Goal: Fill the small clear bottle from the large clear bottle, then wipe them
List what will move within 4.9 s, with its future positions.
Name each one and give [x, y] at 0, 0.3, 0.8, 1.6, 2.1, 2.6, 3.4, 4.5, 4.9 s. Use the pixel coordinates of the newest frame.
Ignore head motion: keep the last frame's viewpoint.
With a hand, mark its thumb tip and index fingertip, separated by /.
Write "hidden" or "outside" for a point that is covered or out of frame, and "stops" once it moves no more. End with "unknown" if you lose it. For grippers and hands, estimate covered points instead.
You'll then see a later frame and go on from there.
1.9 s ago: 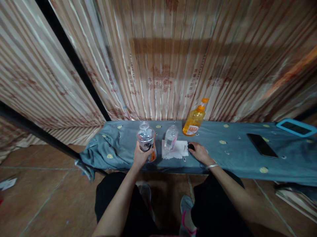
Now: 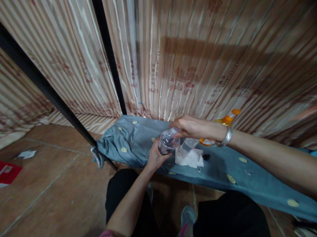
large clear bottle with orange label: [168, 142] [167, 141] [165, 142] [164, 141] stops
white bottle cap: [174, 129] [172, 129] [170, 128] [168, 127] [164, 124] stops
black bottle cap: [206, 157] [206, 157] [206, 157] [206, 157] [206, 157] [207, 155] [198, 132] stops
left hand: [170, 154]/[163, 138] [170, 153]/[161, 137] [169, 153]/[161, 137] [169, 151]/[159, 136] [166, 146]/[153, 132] [155, 154]/[146, 146] [194, 148]/[188, 135] stops
right hand: [172, 138]/[174, 134] [174, 136]/[171, 133] [169, 135]/[169, 130] [164, 133]/[168, 129] [202, 138]/[203, 134] [201, 158]/[202, 154] [195, 138]/[193, 133] [194, 138]/[197, 133] [193, 138]/[193, 132]

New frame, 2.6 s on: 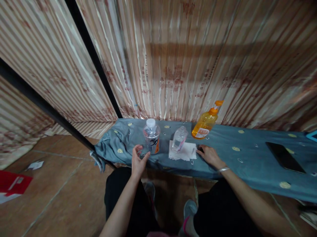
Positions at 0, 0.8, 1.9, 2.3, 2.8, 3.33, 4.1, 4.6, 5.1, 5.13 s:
black bottle cap: [200, 148] [184, 127] stops
white paper tissue: [183, 152] [183, 152] [183, 152] [183, 152] [183, 152] [183, 152] [183, 152] [184, 155] [193, 142] [193, 140]
left hand: [148, 152]/[140, 146] [184, 143]/[179, 132] stops
right hand: [193, 152]/[195, 148] [182, 133]/[180, 129] [181, 133]/[184, 128] [181, 134]/[181, 128] [181, 134]/[184, 130] [182, 134]/[184, 130] [185, 145]/[187, 138] [182, 149]/[184, 147] [197, 138]/[196, 137] [196, 136]/[194, 135]

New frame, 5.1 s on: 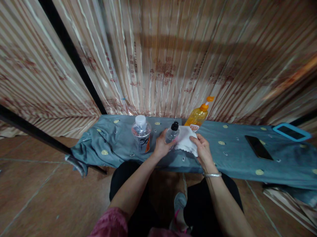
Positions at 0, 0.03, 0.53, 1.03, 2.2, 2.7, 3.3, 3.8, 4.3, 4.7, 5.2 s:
small clear bottle with pink label: [172, 134] [172, 134] [172, 134] [176, 136] [177, 137] [176, 136] [177, 138] [176, 136] [176, 139] [176, 136] [176, 139]
black bottle cap: [175, 126] [175, 126] [176, 125] [180, 126] stops
white paper tissue: [186, 140] [186, 138] [178, 134] [181, 134] [182, 141] [182, 141] [178, 149] [183, 134] [180, 147] [183, 134] [180, 153]
right hand: [189, 135]/[187, 134] [187, 133]/[185, 132] [172, 128]/[173, 125] [170, 134]/[175, 127] [174, 138]/[179, 132] [177, 136]/[181, 129] [170, 147]/[174, 141] [170, 136]/[180, 126] [170, 148]/[175, 141] [177, 136]/[180, 131] [174, 153]/[176, 148]

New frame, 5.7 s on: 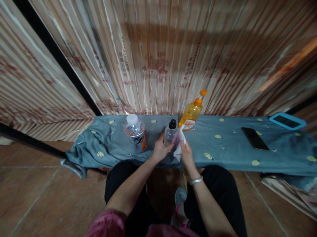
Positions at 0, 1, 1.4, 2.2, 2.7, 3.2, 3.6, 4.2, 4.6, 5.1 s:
small clear bottle with pink label: [170, 135] [172, 135] [183, 137] [193, 128] stops
black bottle cap: [172, 124] [174, 122] [189, 126] [201, 116] stops
white paper tissue: [180, 144] [158, 143] [158, 143] [170, 147] [170, 148] [164, 148] [162, 138] [135, 117] [141, 123] [145, 133]
left hand: [174, 144]/[170, 135] [174, 145]/[171, 133] [184, 151]/[176, 131] [165, 148]/[164, 137] [164, 151]/[164, 141] [146, 157]/[145, 151] [145, 138]/[127, 123] [142, 137]/[128, 123] [140, 135]/[125, 123] [140, 136]/[125, 125]
right hand: [177, 140]/[178, 138] [167, 145]/[172, 137] [178, 144]/[181, 141] [189, 132]/[194, 131] [189, 134]/[194, 131] [162, 152]/[165, 143] [158, 136]/[161, 134] [136, 123]/[137, 121] [139, 128]/[140, 126] [138, 139]/[139, 138]

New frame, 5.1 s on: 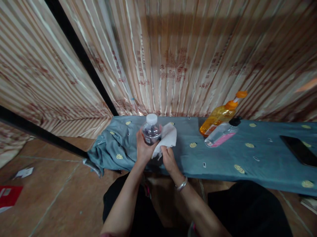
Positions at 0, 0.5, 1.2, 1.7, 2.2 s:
large clear bottle with orange label: [152, 132] [156, 132] [156, 132] [150, 129] [144, 127]
white bottle cap: [152, 118] [156, 118] [156, 116] [149, 115] [142, 113]
white paper tissue: [166, 138] [167, 140] [169, 137] [193, 148] [168, 160]
right hand: [157, 143]/[158, 141] [158, 140]/[159, 137] [158, 141]/[160, 138] [190, 151]/[193, 145] [167, 168]/[166, 159]

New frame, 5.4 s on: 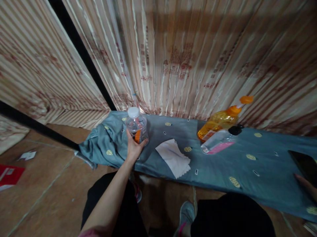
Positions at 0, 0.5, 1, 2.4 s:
black smartphone: [306, 166] [283, 187] [257, 212] [178, 151]

